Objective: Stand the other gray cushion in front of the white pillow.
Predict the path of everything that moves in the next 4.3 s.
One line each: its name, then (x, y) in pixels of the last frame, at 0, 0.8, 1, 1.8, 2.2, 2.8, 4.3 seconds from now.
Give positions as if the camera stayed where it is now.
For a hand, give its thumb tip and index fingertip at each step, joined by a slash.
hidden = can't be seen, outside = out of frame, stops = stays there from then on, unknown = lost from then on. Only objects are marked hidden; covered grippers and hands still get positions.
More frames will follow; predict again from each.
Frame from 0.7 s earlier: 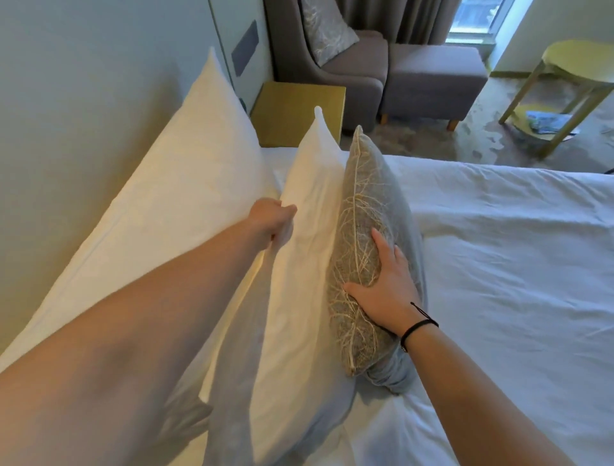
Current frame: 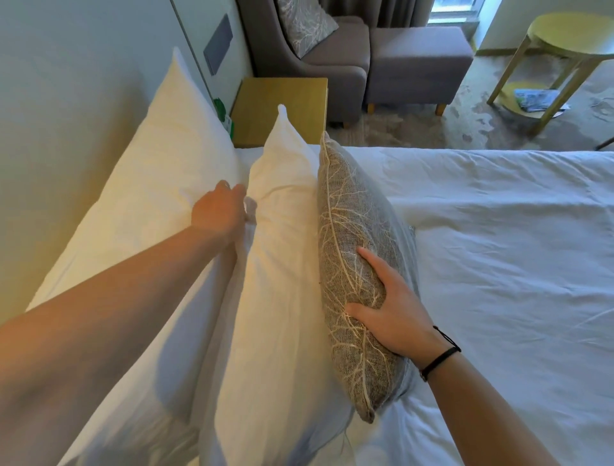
gray branch-patterned cushion: (365, 274) (364, 281) (347, 287) (323, 266) (316, 292) (316, 298) (340, 311)
smaller white pillow: (276, 298) (270, 278) (270, 278) (229, 316) (214, 358) (208, 367) (235, 405)
left hand: (239, 208)/(239, 203) (348, 285)/(320, 305) (312, 291)/(286, 322) (199, 400)/(173, 374) outside outside outside
right hand: (344, 305)/(360, 245) (396, 279)/(409, 269) (373, 285)/(389, 272) (346, 267)/(349, 270) (248, 339)/(299, 266) (257, 350)/(295, 273) (280, 391)/(316, 306)

